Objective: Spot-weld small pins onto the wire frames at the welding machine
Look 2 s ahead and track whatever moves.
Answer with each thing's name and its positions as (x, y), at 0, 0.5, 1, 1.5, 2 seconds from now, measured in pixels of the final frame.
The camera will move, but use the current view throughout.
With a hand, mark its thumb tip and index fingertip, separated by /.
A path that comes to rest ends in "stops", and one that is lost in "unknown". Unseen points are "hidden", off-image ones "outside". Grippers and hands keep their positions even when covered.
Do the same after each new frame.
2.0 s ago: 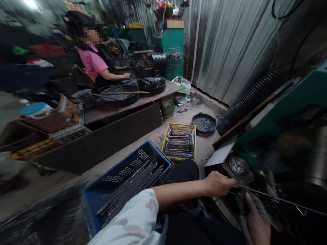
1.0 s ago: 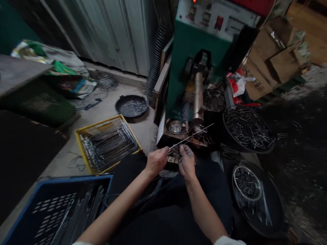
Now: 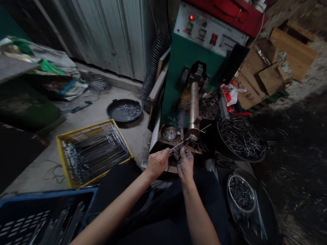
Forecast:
rectangular wire frame: (187, 139) (187, 138) (190, 139) (194, 140) (194, 143)
left hand: (170, 153)/(170, 154) (169, 150)/(170, 153) (173, 148)/(173, 150) (176, 142)/(174, 145) (174, 143)/(175, 145)
right hand: (182, 147)/(181, 148) (183, 145)/(182, 146) (186, 145)/(184, 148) (188, 144)/(187, 147) (172, 167)/(170, 169)

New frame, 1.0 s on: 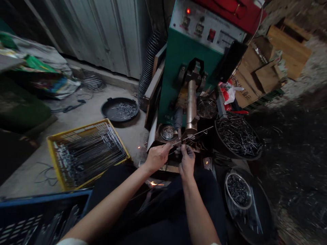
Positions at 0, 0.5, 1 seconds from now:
right hand: (183, 145)/(182, 148) (186, 144)/(184, 147) (170, 167)/(167, 170)

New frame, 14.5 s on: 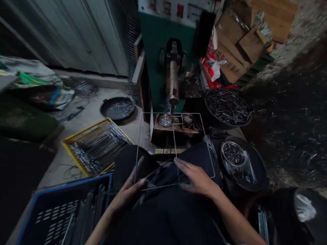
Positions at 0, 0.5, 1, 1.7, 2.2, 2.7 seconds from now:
rectangular wire frame: (175, 150) (172, 148) (172, 138) (172, 136) (163, 102) (160, 99)
left hand: (147, 180)/(145, 163) (144, 178)/(141, 163) (146, 167)/(143, 151) (148, 162)/(144, 149) (147, 122)/(143, 111) (146, 117)/(141, 107)
right hand: (182, 186)/(175, 160) (183, 184)/(173, 160) (182, 170)/(173, 149) (182, 166)/(173, 146) (176, 123)/(174, 114) (176, 115)/(175, 109)

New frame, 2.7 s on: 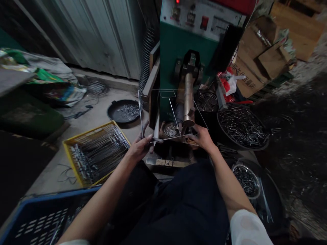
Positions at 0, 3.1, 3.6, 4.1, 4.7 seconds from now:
rectangular wire frame: (173, 116) hidden hidden (179, 161) (173, 154)
right hand: (187, 134)/(187, 127) (244, 178)/(245, 178) (258, 179)/(257, 182) (246, 170)/(245, 171) (191, 149)/(192, 151)

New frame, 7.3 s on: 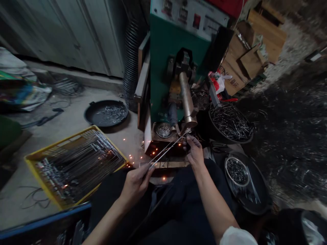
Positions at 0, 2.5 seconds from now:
rectangular wire frame: (168, 150) (183, 151)
left hand: (153, 168)/(152, 175) (168, 162)/(165, 163)
right hand: (187, 137)/(188, 138) (226, 160)/(225, 161)

